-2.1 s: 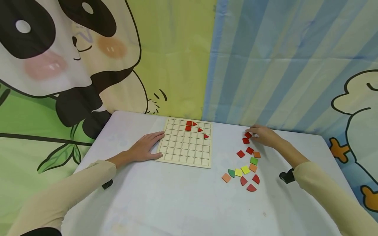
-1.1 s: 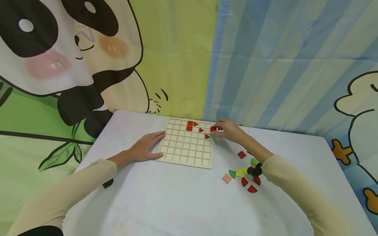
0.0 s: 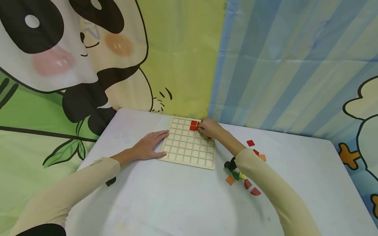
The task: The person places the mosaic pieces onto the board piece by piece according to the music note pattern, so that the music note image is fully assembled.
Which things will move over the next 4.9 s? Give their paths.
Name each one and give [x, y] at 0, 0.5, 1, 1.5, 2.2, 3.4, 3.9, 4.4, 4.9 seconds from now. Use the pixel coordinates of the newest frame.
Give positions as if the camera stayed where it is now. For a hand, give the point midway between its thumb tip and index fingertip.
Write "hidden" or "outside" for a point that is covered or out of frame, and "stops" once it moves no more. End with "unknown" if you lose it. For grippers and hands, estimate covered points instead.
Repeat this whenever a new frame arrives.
red square tile: [256, 152] [256, 152] [256, 152] [256, 152] [256, 152] [256, 152] [255, 152] [248, 144] [216, 141]
right hand: [197, 131] [198, 131] [197, 131] [197, 132] [216, 127] [256, 156] [254, 156] [246, 149] [213, 143]

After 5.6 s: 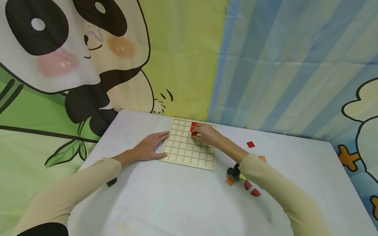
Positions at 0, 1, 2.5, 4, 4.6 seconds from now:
red square tile: [250, 144] [250, 144] [250, 144] [223, 139] [201, 135]
right hand: [192, 137] [190, 138] [251, 145] [220, 142] [198, 139]

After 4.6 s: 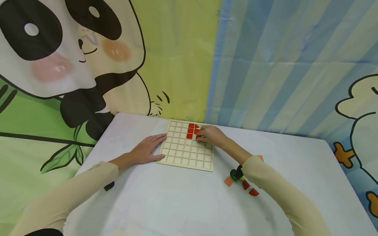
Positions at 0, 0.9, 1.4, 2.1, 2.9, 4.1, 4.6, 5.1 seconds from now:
red square tile: hidden hidden hidden hidden hidden [245, 158] [227, 147] [205, 136]
right hand: [196, 140] [192, 140] [192, 140] [192, 139] [233, 155] [244, 163] [224, 150] [203, 140]

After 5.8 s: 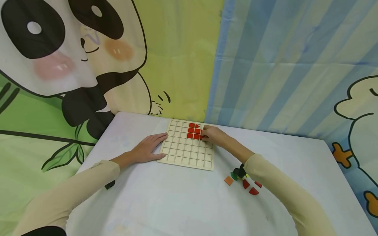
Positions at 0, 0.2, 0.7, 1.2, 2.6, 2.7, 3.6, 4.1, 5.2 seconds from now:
orange square tile: [259, 158] [259, 158] [259, 158] [259, 158] [259, 158] [259, 157] [225, 140] [190, 139] [189, 141]
right hand: [201, 141] [200, 141] [200, 141] [216, 141] [262, 163] [261, 162] [222, 143] [188, 143] [186, 145]

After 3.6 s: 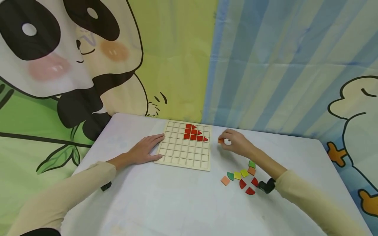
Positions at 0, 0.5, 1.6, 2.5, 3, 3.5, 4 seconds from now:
orange square tile: [221, 140] [187, 139] stops
right hand: [219, 144] [185, 143] [183, 145] [222, 152] [252, 164] [251, 166] [252, 162]

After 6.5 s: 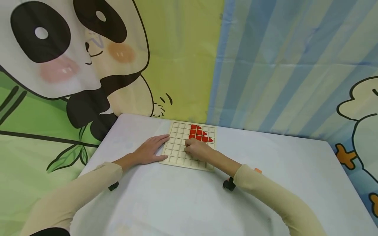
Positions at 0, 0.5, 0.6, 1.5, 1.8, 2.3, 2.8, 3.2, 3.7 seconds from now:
orange square tile: [258, 170] [258, 170] [258, 170] [258, 170] [258, 172] [259, 165] [229, 158] [193, 153] [189, 156]
right hand: [185, 153] [221, 150] [232, 153] [261, 175] [258, 175] [257, 169] [227, 161] [191, 156] [186, 158]

